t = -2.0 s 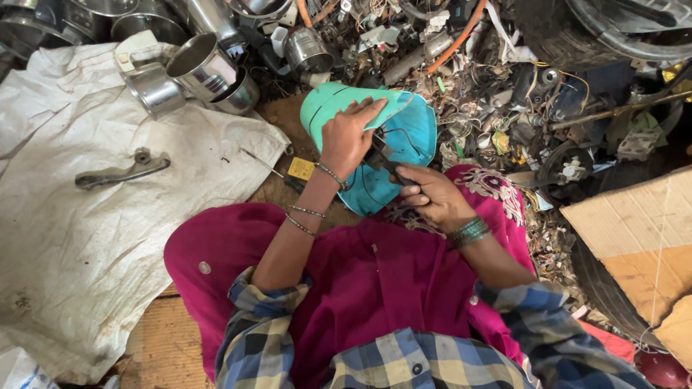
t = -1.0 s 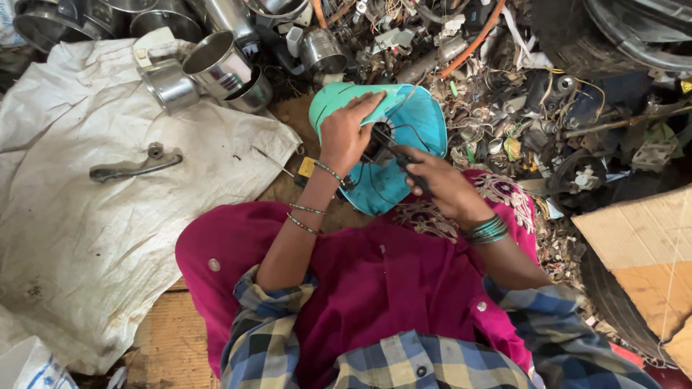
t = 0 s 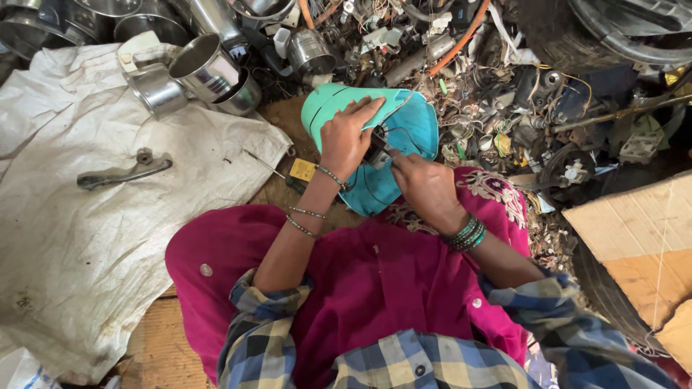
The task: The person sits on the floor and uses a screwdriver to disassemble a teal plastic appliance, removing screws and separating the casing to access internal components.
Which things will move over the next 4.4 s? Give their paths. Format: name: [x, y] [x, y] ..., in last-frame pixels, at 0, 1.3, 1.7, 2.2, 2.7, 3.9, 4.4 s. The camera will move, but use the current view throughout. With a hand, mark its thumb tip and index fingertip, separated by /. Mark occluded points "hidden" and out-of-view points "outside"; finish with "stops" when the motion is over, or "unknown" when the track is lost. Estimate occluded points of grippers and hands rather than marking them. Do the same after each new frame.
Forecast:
teal plastic appliance casing with motor: [375, 143] [374, 147] [374, 146] [375, 148] [379, 143] [354, 127] [346, 116]
black-handled screwdriver: [387, 152] [394, 170] [386, 158] [390, 159] [388, 167] [394, 193] [390, 185]
left hand: [370, 127]/[382, 96] [364, 133]/[375, 102] [363, 132]/[376, 101] [362, 132]/[373, 102] [370, 131]/[382, 99] [313, 91]/[299, 60] [313, 111]/[308, 116]
right hand: [395, 170]/[393, 152] [403, 162]/[396, 157] [396, 170]/[390, 176] [392, 173]/[395, 153] [382, 180]/[377, 172] [394, 158]/[395, 162] [386, 153]/[387, 153]

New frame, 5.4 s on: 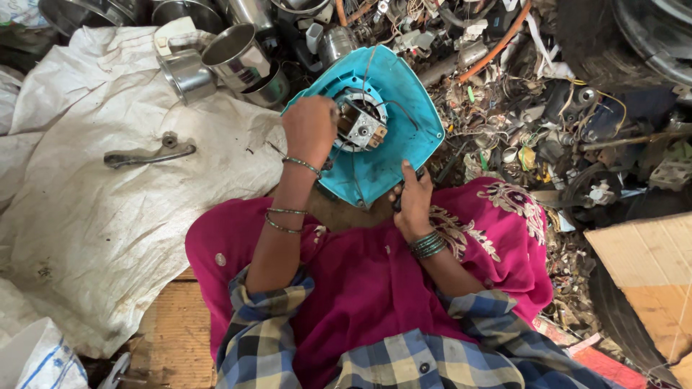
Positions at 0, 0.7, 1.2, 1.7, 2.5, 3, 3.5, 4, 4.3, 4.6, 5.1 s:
teal plastic appliance casing with motor: [368, 123] [367, 124] [398, 120] [406, 140] [412, 144] [410, 152] stops
black-handled screwdriver: [401, 197] [395, 201] [406, 204] [386, 224] [448, 239] [434, 193] [429, 189] [433, 193] [435, 194] [435, 194] [426, 196]
left hand: [332, 114]/[334, 115] [344, 113]/[340, 108] [367, 97]/[350, 50] [376, 122]/[373, 77] [392, 145]/[393, 113] [396, 144]/[397, 123] [397, 145]/[399, 125] [400, 152]/[404, 127] [397, 148]/[406, 125] [396, 149]/[407, 123] [398, 145]/[414, 123]
right hand: [406, 162]/[405, 163] [405, 165]/[403, 166] [418, 172]/[416, 174] [382, 211]/[379, 196] [452, 234]/[441, 218] [436, 205]/[436, 190] [428, 201]/[431, 185] [432, 202]/[437, 187] [435, 205]/[440, 188] [436, 205]/[440, 187] [441, 199]/[427, 199]

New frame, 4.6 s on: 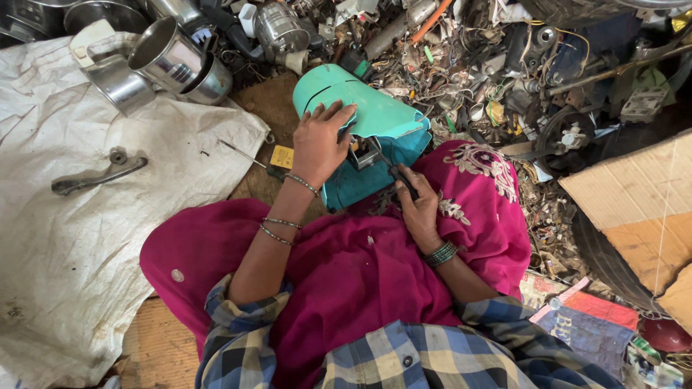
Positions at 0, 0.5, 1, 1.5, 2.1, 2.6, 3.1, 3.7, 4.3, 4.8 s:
black-handled screwdriver: [397, 173] [390, 176] [391, 173] [391, 167] [391, 161] [388, 169] [391, 162] [389, 160] [390, 161] [391, 147]
right hand: [399, 183]/[401, 165] [405, 176]/[392, 178] [401, 172]/[390, 172] [396, 174]/[389, 168] [395, 174]/[402, 157] [399, 163]/[379, 176] [387, 169]/[392, 170] [388, 172]/[397, 157] [386, 173]/[382, 156] [398, 166]/[390, 145]

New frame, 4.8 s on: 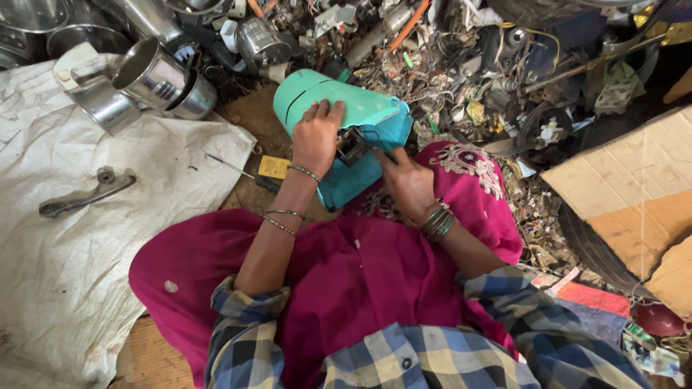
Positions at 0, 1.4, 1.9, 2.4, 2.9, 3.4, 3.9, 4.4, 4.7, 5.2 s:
teal plastic appliance casing with motor: [344, 132] [335, 98] [337, 104] [359, 127] [356, 127] stops
long green-handled screwdriver: [249, 176] hidden [389, 184] [399, 153] [399, 156] [396, 155] [398, 160] [400, 159] stops
left hand: [334, 128]/[338, 103] [296, 50]/[290, 35] [309, 52]/[293, 46] [345, 79]/[348, 79] [356, 80]/[355, 83] [358, 81]/[352, 85] [355, 97]/[357, 94] stops
right hand: [385, 168]/[376, 148] [276, 202]/[263, 183] [419, 204]/[405, 195] [415, 170]/[405, 160] [413, 168]/[403, 162] [411, 167]/[399, 160] [412, 171]/[403, 164] [410, 169]/[401, 165] [409, 169]/[400, 163] [405, 171]/[406, 158]

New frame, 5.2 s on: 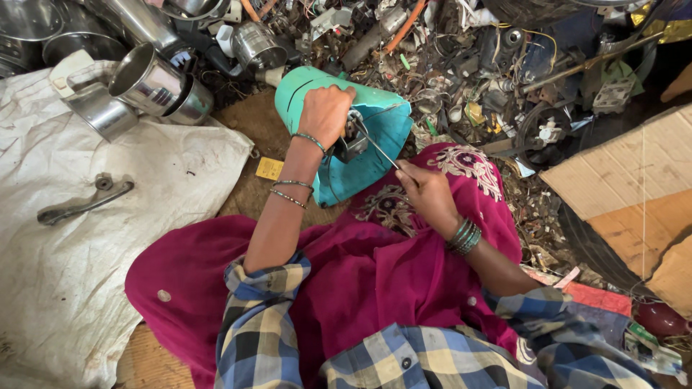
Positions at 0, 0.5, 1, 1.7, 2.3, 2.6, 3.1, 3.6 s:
long green-handled screwdriver: [391, 161] [395, 156] [386, 171] [381, 169] [381, 166] [381, 168] [380, 170] [389, 163]
left hand: [343, 102]/[344, 97] [342, 100]/[345, 97] [333, 84]/[338, 82] [334, 84]/[339, 82] [337, 85]/[340, 86] [343, 91]/[348, 89] [342, 99]/[347, 94] [343, 101]/[348, 96]
right hand: [398, 174]/[399, 161] [407, 171]/[408, 157] [398, 190]/[393, 175] [387, 182]/[384, 166] [387, 181]/[385, 166] [387, 185]/[381, 166] [388, 188]/[386, 168] [405, 181]/[393, 159]

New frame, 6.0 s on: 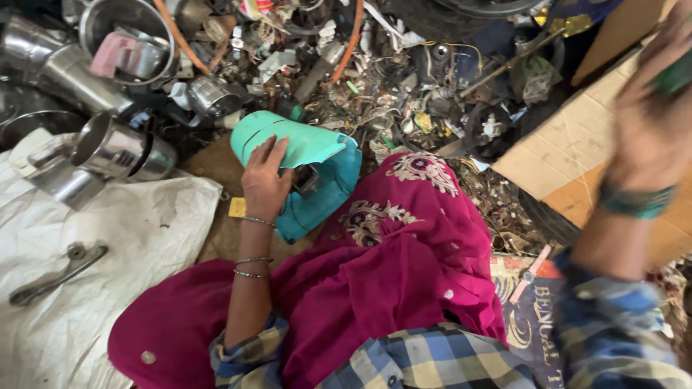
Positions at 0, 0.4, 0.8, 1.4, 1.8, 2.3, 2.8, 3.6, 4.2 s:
teal plastic appliance casing with motor: [299, 171] [295, 168] [296, 169] [297, 170] [309, 176] [319, 180] [313, 172] [336, 187] [339, 188]
long green-handled screwdriver: [673, 76] [413, 141] [364, 151] [358, 147] [372, 155] [393, 152] [376, 130] [397, 146] [409, 192]
left hand: [288, 167]/[285, 138] [281, 169]/[273, 135] [299, 187]/[243, 149] [283, 204]/[237, 173] [273, 190]/[245, 170] [286, 185]/[261, 162] [275, 185]/[259, 168] [313, 170]/[279, 138] [314, 161]/[310, 143]
right hand: [681, 56]/[673, 46] [396, 165]/[395, 159] [355, 174]/[358, 166] [353, 167]/[362, 171] [365, 170]/[369, 176] [377, 166]/[381, 175] [371, 149]/[379, 155] [392, 166]/[400, 169] [430, 213]/[422, 190]

